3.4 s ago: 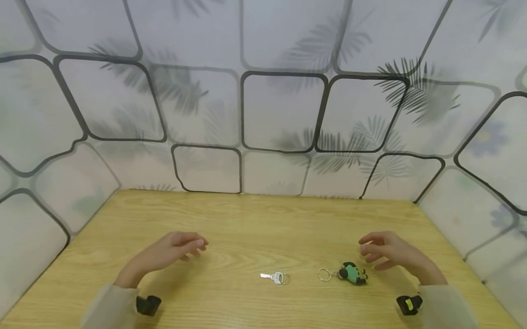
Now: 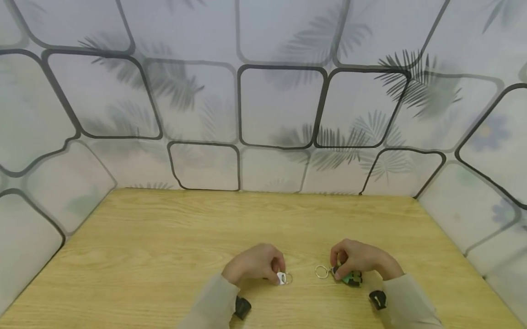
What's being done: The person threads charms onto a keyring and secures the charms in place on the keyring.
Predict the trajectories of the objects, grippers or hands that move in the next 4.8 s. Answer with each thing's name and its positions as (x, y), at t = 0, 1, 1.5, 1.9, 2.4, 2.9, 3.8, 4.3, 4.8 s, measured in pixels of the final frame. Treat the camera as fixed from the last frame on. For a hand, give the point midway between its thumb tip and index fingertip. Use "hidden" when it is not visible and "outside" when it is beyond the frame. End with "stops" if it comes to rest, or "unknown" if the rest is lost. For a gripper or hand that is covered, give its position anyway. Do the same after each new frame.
silver key with small ring: (281, 278) (274, 263) (270, 258) (271, 252) (271, 253) (272, 254) (274, 250) (276, 258) (277, 262)
green figure charm with keyring: (348, 276) (346, 271) (347, 270) (351, 262) stops
left hand: (280, 279) (277, 263) (278, 257) (275, 254) (277, 251) stops
right hand: (333, 273) (330, 259) (329, 258) (334, 250) (333, 247) stops

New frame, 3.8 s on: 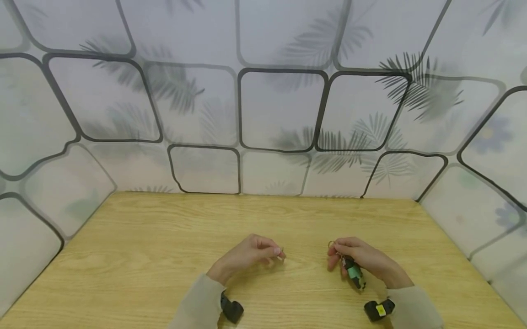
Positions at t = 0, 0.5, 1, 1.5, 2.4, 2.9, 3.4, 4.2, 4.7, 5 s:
silver key with small ring: (277, 256) (279, 264) (280, 269) (286, 292) (286, 292) (286, 292) (290, 296) (293, 299) (289, 280) (282, 260)
left hand: (282, 253) (282, 255) (281, 257) (282, 256) (287, 273) (289, 285) (287, 296) (287, 298) (291, 278) (286, 263)

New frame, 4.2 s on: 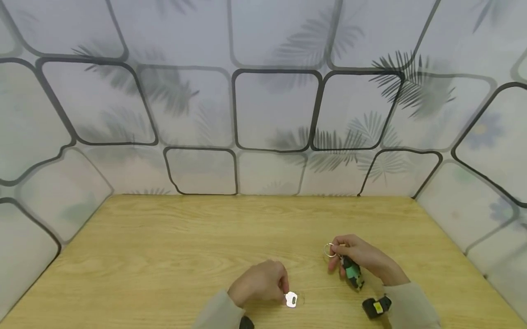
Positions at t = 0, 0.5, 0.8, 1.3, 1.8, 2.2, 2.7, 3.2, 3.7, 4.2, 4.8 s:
silver key with small ring: (291, 299) (287, 280) (279, 260) (275, 260) (275, 260) (275, 259) (278, 258) (275, 260) (276, 257) (278, 263) (272, 263)
left hand: (284, 298) (288, 278) (283, 263) (284, 255) stops

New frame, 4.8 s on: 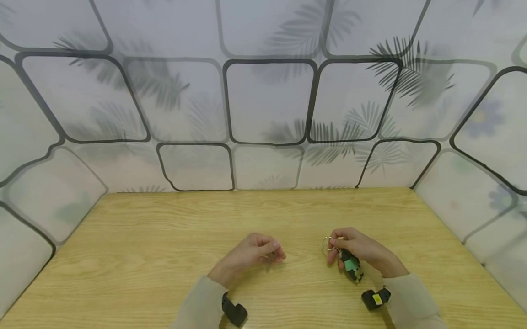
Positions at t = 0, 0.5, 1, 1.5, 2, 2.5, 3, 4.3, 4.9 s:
silver key with small ring: (270, 260) (274, 257) (269, 260) (276, 261) (282, 267) (279, 265) (279, 266) (283, 266) (286, 276)
green figure charm with keyring: (350, 264) (350, 263) (350, 264) (350, 264) (350, 264) (351, 264) (351, 264) (332, 268) (327, 277)
left hand: (282, 250) (282, 248) (282, 250) (283, 253) (285, 255) (283, 253) (284, 253) (287, 259) (293, 264)

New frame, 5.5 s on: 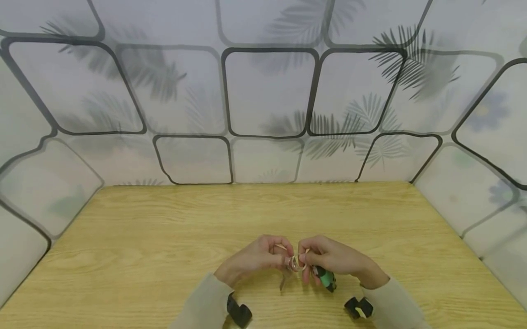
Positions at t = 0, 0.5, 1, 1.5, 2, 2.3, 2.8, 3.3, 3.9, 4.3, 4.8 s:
silver key with small ring: (287, 273) (285, 274) (282, 275) (282, 274) (286, 266) (287, 266) (286, 266) (289, 257) (290, 260) (289, 253) (290, 263)
left hand: (289, 260) (288, 262) (288, 265) (291, 263) (292, 257) (291, 260) (290, 261) (291, 252) (293, 248) (291, 242) (293, 252)

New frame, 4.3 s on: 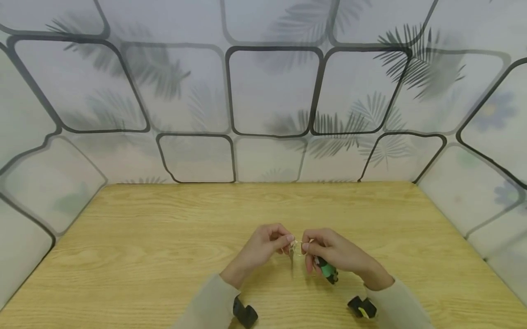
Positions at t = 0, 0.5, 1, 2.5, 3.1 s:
silver key with small ring: (291, 252) (293, 262) (290, 257) (288, 249) (279, 254)
left hand: (294, 241) (296, 251) (296, 244) (292, 238) (286, 252)
right hand: (303, 251) (304, 256) (304, 250) (301, 255) (310, 262)

